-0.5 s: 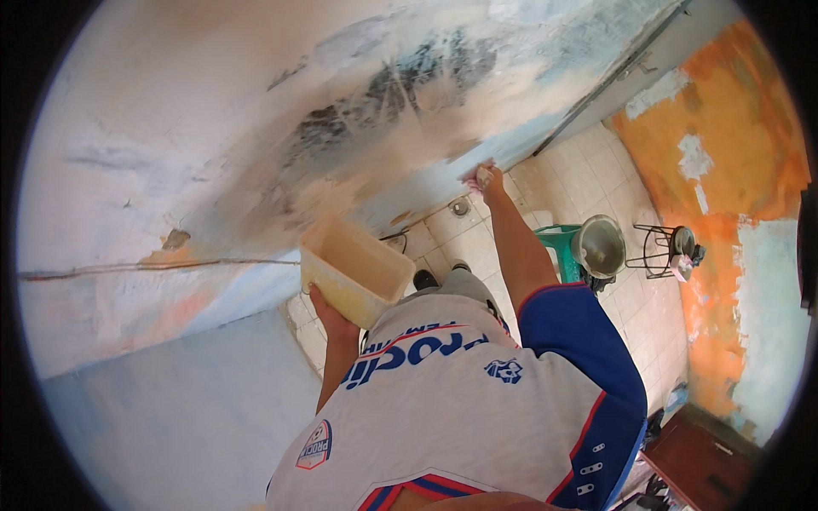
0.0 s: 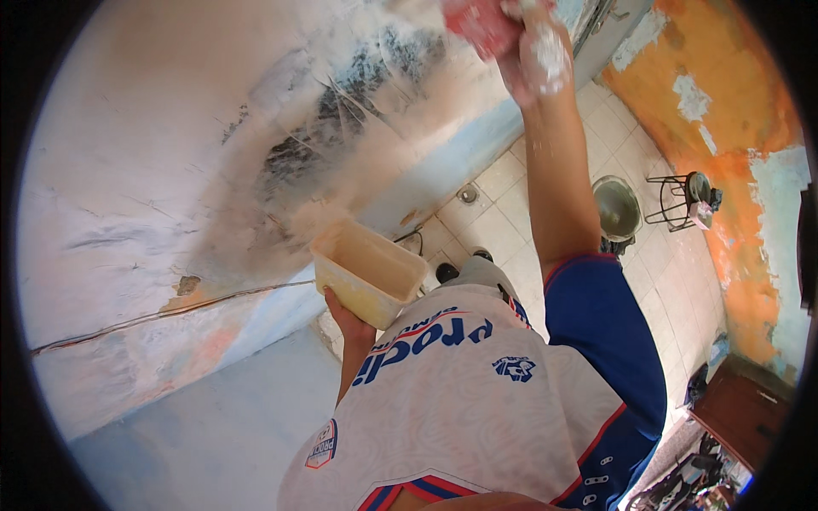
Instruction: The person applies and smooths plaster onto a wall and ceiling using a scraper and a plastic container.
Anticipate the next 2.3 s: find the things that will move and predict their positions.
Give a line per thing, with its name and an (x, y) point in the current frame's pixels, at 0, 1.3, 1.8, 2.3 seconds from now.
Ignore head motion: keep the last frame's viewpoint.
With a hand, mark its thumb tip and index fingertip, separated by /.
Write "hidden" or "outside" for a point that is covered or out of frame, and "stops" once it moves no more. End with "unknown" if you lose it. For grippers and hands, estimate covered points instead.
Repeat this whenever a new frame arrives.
red plastic scraper: (483, 23) (468, 124) (491, 74) (425, 26)
right hand: outside (475, 112)/(472, 121) (504, 66)/(493, 60) outside/(423, 18)

